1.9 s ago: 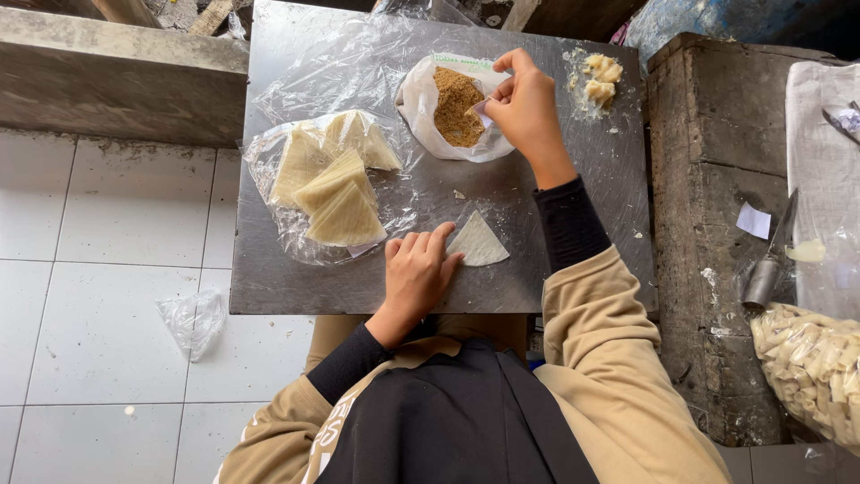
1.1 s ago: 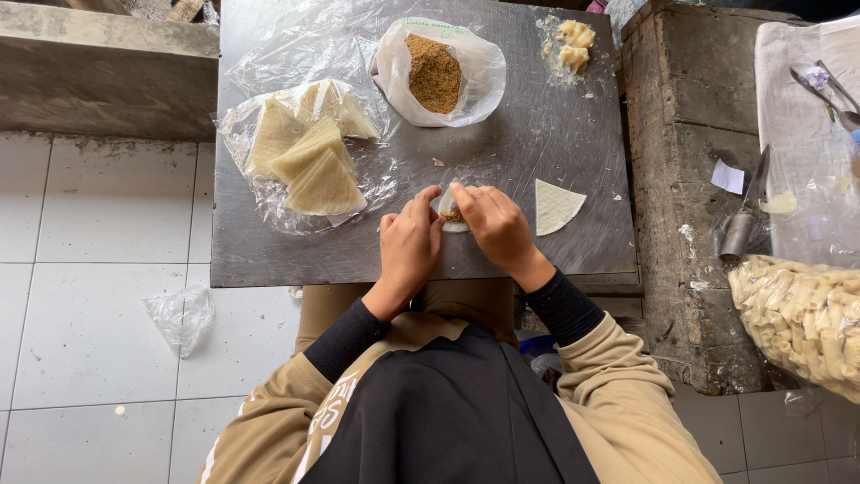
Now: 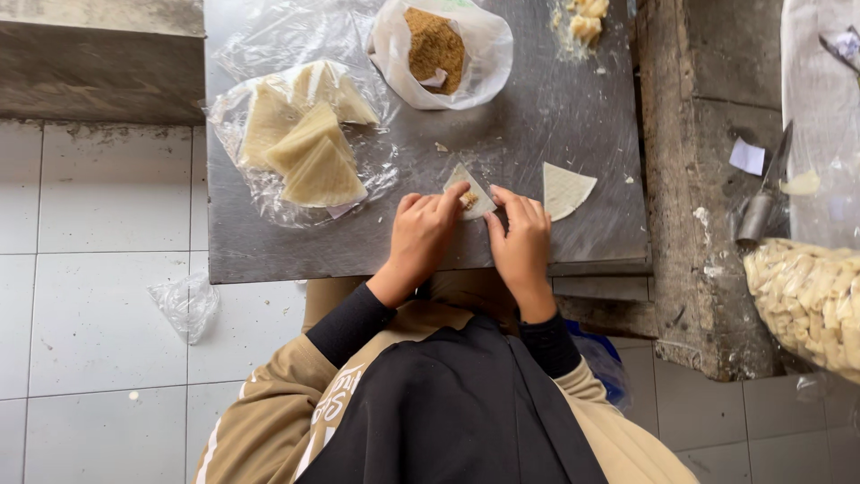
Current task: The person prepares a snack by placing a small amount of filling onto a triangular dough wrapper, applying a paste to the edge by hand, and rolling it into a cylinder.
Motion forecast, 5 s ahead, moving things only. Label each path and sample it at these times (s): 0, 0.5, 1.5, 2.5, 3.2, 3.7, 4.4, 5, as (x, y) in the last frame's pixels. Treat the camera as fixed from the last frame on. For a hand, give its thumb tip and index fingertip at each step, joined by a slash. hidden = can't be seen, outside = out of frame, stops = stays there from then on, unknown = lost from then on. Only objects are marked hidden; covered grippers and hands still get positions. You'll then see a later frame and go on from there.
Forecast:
triangular dough wrapper: (468, 195) (463, 189) (462, 184) (459, 179) (456, 185) (508, 174) hidden hidden
triangular dough wrapper: (564, 190) (564, 190) (564, 190) (564, 190) (564, 190) (564, 190) (593, 196) (462, 206)
left hand: (457, 203)/(463, 183) (457, 217)/(464, 184) (451, 193)/(462, 165) (457, 183)/(445, 151) (451, 176)/(427, 136) (497, 183)/(479, 140) (564, 210)/(589, 187) (449, 224)/(450, 194)
right hand: (488, 211)/(494, 187) (472, 205)/(478, 174) (471, 191)/(471, 145) (465, 181)/(473, 145) (460, 172)/(473, 146) (518, 176)/(524, 147) outside (492, 201)/(463, 178)

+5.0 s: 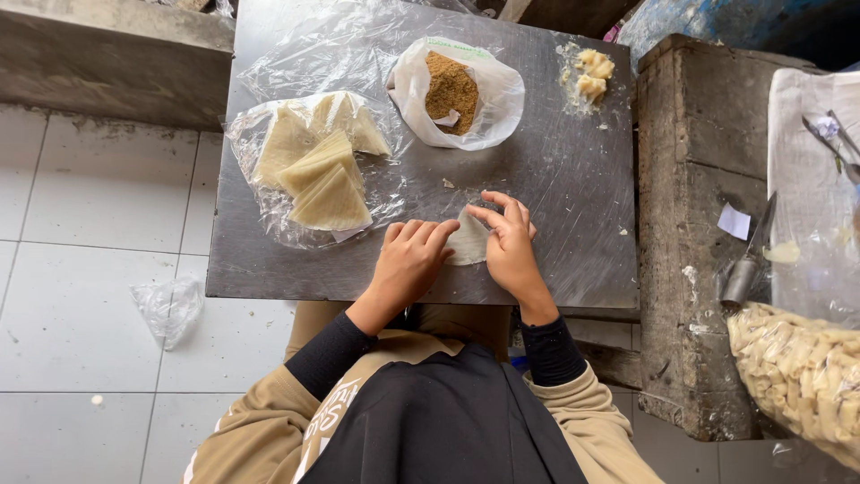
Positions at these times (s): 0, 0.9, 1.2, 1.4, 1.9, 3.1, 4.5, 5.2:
small white paper scoop: (447, 118) (447, 118) (449, 122) (449, 122) (447, 109) (459, 109) (469, 236) (438, 109)
left hand: (452, 254)/(457, 225) (452, 257)/(451, 226) (454, 255)/(449, 226) (454, 258)/(450, 227) (455, 260)/(450, 229) (450, 258)/(448, 232) (445, 256)/(437, 221) (452, 251)/(456, 221)
right hand: (495, 235)/(469, 210) (491, 141)/(477, 132) (444, 120)/(457, 106) (451, 114)/(458, 107) (455, 99)/(453, 93) (470, 100)/(469, 99) (479, 245)/(474, 235) (470, 113)/(461, 102)

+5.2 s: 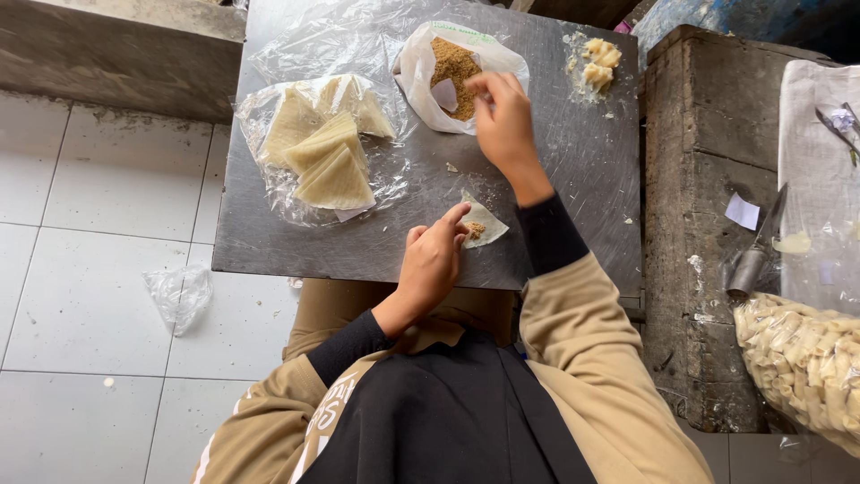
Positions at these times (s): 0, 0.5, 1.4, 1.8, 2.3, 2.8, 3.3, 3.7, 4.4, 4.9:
triangular dough wrapper: (480, 223) (482, 219) (481, 216) (479, 211) (475, 208) (474, 202) (476, 200) (475, 207) (467, 208) hidden
left hand: (459, 236)/(465, 205) (476, 236)/(482, 203) (475, 230)/(480, 198) (475, 220)/(480, 193) (475, 216)/(467, 187) (472, 207)/(462, 181) (469, 202)/(461, 176) (468, 211)/(468, 189) (368, 172)/(348, 143) (328, 183)/(321, 165)
right hand: (481, 99)/(472, 87) (502, 227)/(506, 222) (484, 227)/(481, 220) (484, 224)/(492, 215) (478, 223)/(488, 217) (474, 216)/(487, 211) (478, 206)/(486, 202) (482, 210)/(484, 207) (473, 209)/(478, 203) outside

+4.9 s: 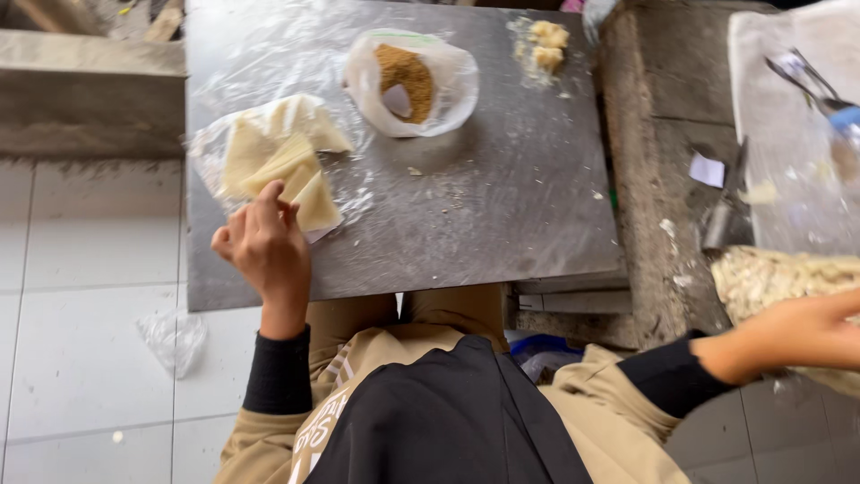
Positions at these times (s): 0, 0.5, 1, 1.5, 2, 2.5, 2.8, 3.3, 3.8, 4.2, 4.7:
triangular dough wrapper: hidden (484, 227) (459, 223) stops
small white paper scoop: (396, 100) (396, 100) (396, 100) (396, 100) (396, 100) (396, 100) (396, 100) (415, 78) (408, 74) (405, 69) (424, 94)
left hand: (291, 203)/(280, 186) (465, 220)/(459, 188) (435, 231)/(432, 200) (438, 224)/(433, 195) (437, 230)/(430, 199) stops
right hand: outside outside (560, 112)/(560, 70) (536, 172)/(503, 168) (483, 205)/(471, 192) (484, 202)/(469, 190) (464, 108)/(456, 91) (435, 77)/(430, 54) (426, 72)/(428, 47) (416, 60)/(410, 38) (432, 86)/(447, 59)

